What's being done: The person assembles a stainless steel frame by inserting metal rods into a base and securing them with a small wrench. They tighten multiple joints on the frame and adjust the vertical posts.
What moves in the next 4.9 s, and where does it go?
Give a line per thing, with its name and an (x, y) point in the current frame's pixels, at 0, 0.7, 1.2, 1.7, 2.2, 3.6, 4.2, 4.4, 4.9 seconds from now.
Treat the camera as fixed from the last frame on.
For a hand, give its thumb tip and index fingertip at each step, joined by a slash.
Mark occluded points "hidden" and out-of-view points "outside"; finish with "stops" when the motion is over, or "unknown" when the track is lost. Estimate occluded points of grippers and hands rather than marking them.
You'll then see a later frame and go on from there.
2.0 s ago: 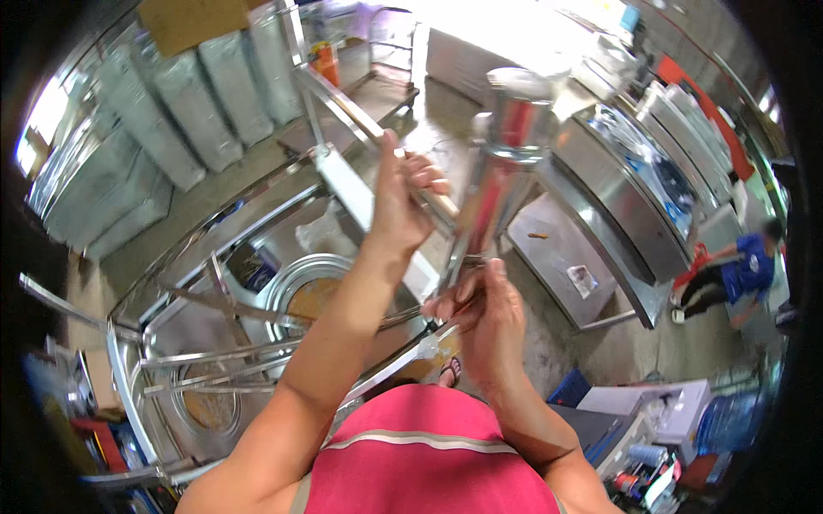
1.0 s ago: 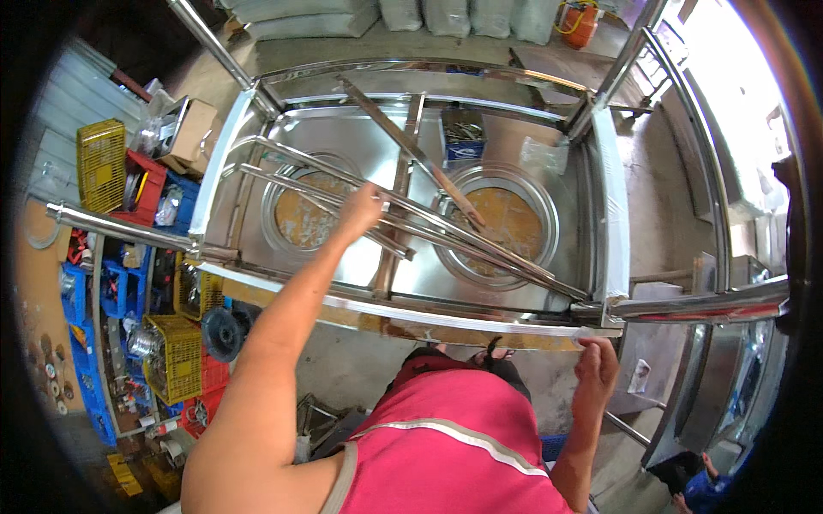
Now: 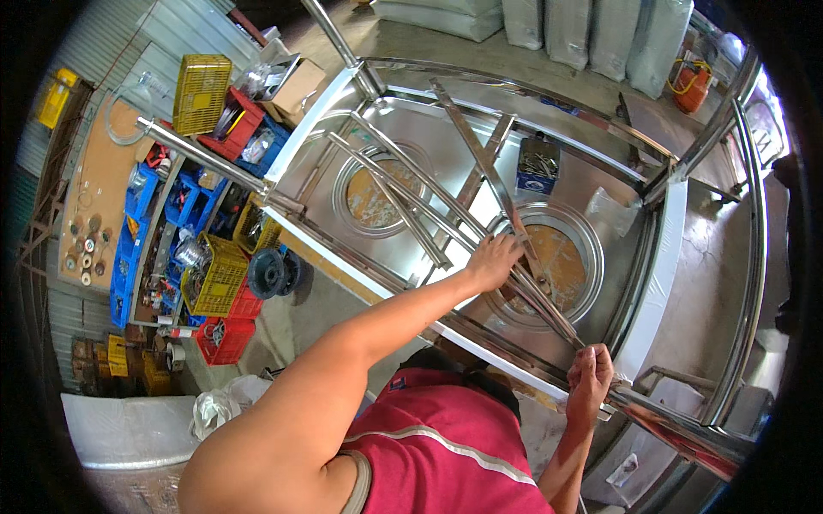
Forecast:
short steel tube: (410, 220) (393, 234) (401, 123) (564, 199) (524, 205) (176, 226) (198, 132) (209, 110) (229, 104)
blue box of bolts: (538, 163) (538, 163) (538, 163) (542, 168) (514, 139) (226, 250) (248, 153) (268, 116) (388, 109)
left hand: (507, 267)/(520, 248) (383, 205)/(381, 209) (403, 174)/(402, 154) (542, 151)/(542, 142) (491, 122)/(488, 124) (212, 252)/(213, 252) (242, 147)/(243, 147) (265, 111)/(267, 111) (392, 103)/(404, 92)
right hand: (592, 346)/(583, 359) (568, 303)/(565, 296) (492, 194)/(493, 202) (601, 255)/(592, 267) (625, 209)/(601, 223) (230, 258)/(244, 253) (228, 174)/(240, 176) (240, 153)/(248, 157) (264, 145)/(266, 157)

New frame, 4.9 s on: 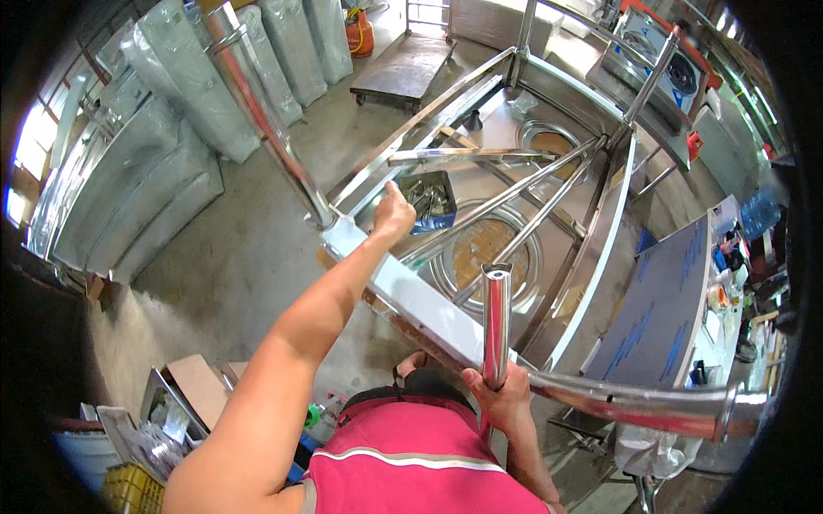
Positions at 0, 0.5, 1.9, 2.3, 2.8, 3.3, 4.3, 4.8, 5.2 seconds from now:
short steel tube: (495, 360) (513, 326) (498, 316) (498, 314) (499, 315) (501, 312) (487, 240) (431, 180) (415, 193)
long steel bolt: hidden hidden hidden hidden hidden hidden (433, 170) (365, 246) (362, 231)
left hand: (403, 206)/(390, 191) (414, 196)/(407, 184) (423, 190)/(426, 182) (423, 175)/(426, 173) (420, 181)/(428, 184) (426, 182)/(429, 183) (434, 178)/(425, 183) (369, 242)/(366, 251) (365, 229)/(364, 238)
right hand: (464, 374)/(481, 372) (485, 337)/(497, 355) (475, 315)/(474, 332) (474, 315)/(474, 331) (477, 314)/(476, 329) (481, 310)/(479, 325) (483, 219)/(480, 254) (404, 178)/(427, 177) (391, 194)/(412, 187)

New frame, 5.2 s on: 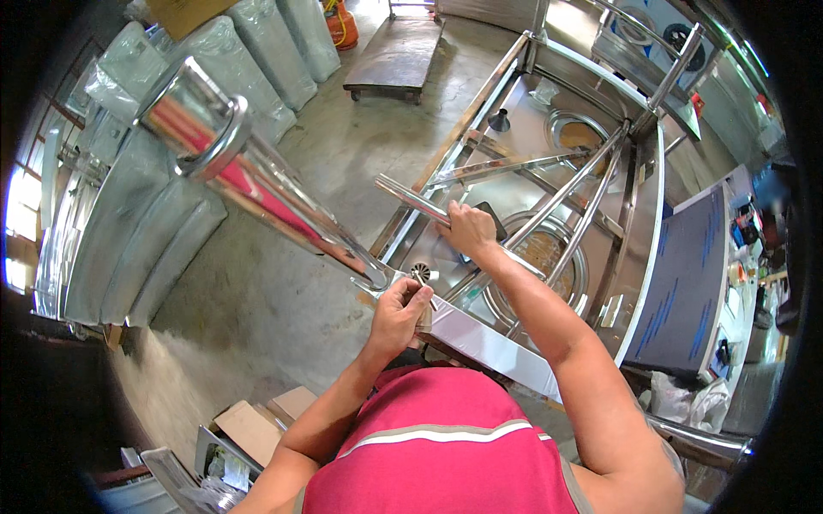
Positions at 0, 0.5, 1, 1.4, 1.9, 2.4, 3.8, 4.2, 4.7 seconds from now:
short steel tube: (465, 226) (465, 250) (464, 283) stops
long steel bolt: (424, 290) (442, 250) (494, 259) (514, 274) (515, 281) (548, 341) (667, 426) (668, 422) (663, 416)
small metal wrench: hidden hidden (505, 288) (522, 287) (526, 283) hidden (675, 427) (676, 424) (663, 422)
left hand: (429, 289)/(427, 297) (445, 249)/(444, 260) (500, 249)/(491, 251) (516, 282)/(526, 274) (514, 286)/(513, 278) (548, 342)/(533, 335) (711, 443)/(733, 419) (706, 446)/(726, 419) (689, 425)/(694, 385)
right hand: (435, 225)/(456, 214) (462, 250)/(464, 250) (494, 294)/(497, 286) (521, 293)/(521, 283) (524, 291)/(525, 277) (543, 343)/(556, 332) (669, 429)/(682, 428) (671, 425)/(683, 424) (664, 422)/(672, 419)

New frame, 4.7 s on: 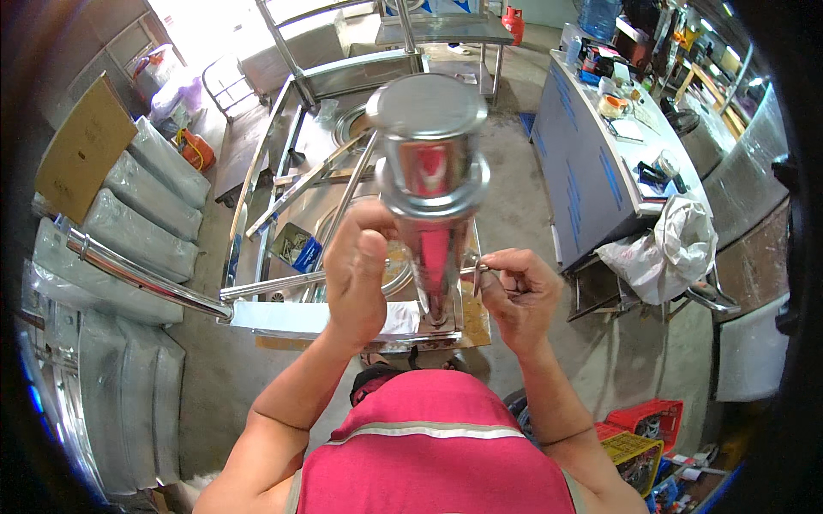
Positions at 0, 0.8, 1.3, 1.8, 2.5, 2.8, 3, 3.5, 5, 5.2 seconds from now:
short steel tube: (302, 280) (302, 280) (302, 280) (302, 280) (301, 281) (293, 261) (261, 230) (281, 257) (277, 293) (284, 289)
left hand: (392, 245)/(400, 207) (455, 303)/(442, 257) (454, 301)/(442, 256) (411, 281)/(408, 267) (356, 276)/(350, 259) (342, 267)/(341, 258) (315, 228)/(320, 220) (299, 281)/(305, 239) (290, 319)/(276, 273) (293, 315)/(280, 270)
right hand: (486, 275)/(487, 264) (513, 270)/(519, 257) (515, 267)/(518, 263) (477, 280)/(484, 255) (501, 283)/(506, 269) (506, 283)/(517, 263) (510, 291)/(520, 276) (491, 286)/(497, 268) (480, 272)/(479, 261) (479, 274)/(478, 267)

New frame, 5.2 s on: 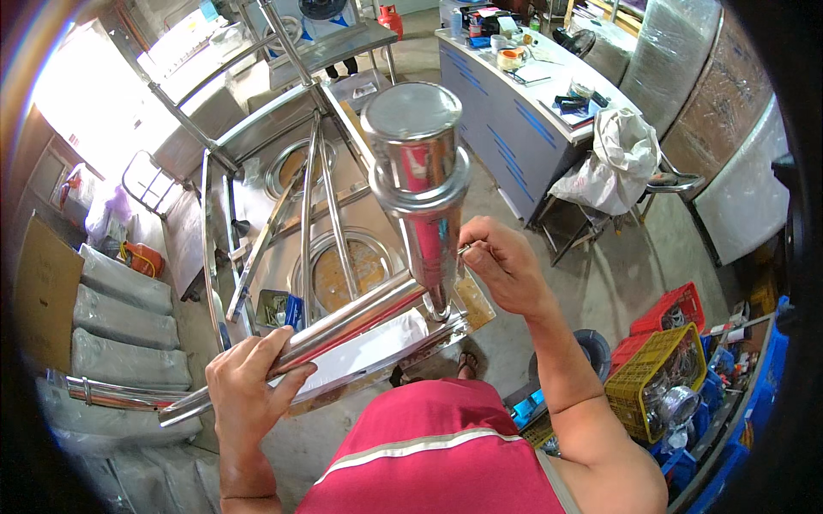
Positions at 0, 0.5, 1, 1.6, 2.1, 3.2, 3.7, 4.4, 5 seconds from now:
short steel tube: (296, 348) (289, 346) (292, 348) (268, 356) (225, 371) (252, 364) (248, 367) (218, 382) (243, 370)
left hand: (315, 369)/(284, 333) (312, 365)/(279, 325) (314, 362)/(284, 325) (325, 357)/(301, 316) (323, 348)/(299, 314) (319, 355)/(296, 321) (321, 355)/(298, 321) (321, 344)/(300, 318) (320, 356)/(295, 324)
right hand: (466, 252)/(461, 248) (452, 239)/(449, 258) (454, 238)/(459, 264) (497, 234)/(483, 222) (523, 217)/(516, 189) (490, 232)/(469, 247) (505, 213)/(491, 225) (518, 207)/(511, 215) (497, 223)/(492, 238)

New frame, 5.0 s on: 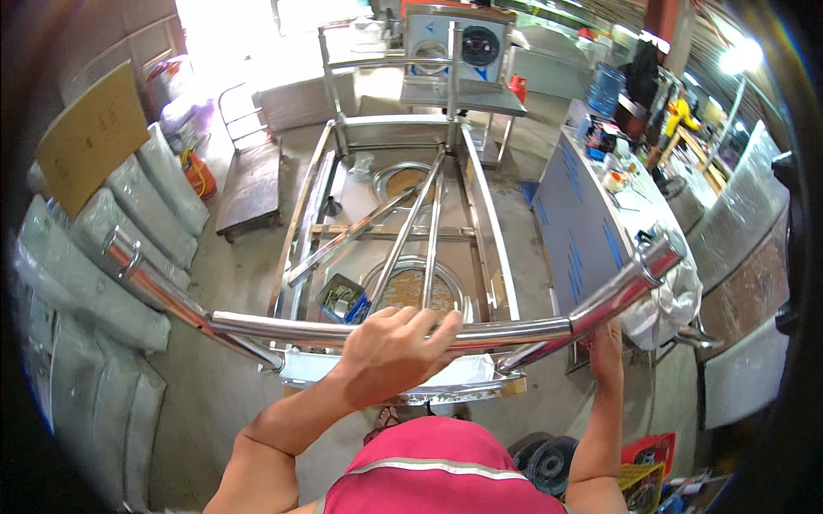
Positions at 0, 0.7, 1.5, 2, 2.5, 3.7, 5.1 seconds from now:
short steel tube: (390, 338) (415, 331) (429, 330) (428, 332) (430, 332) (429, 331) (430, 325)
small metal wrench: hidden hidden (569, 324) (570, 325) (570, 326) (581, 309) (594, 321)
left hand: (453, 354)/(451, 318) (438, 349)/(446, 312) (432, 349)/(429, 310) (430, 349)/(435, 311) (432, 349)/(434, 310) stops
right hand: (597, 308)/(585, 318) (595, 306)/(576, 328) (577, 313)/(564, 319) (576, 314)/(562, 320) (582, 318)/(569, 315) (574, 307)/(575, 308) (594, 328)/(597, 319)

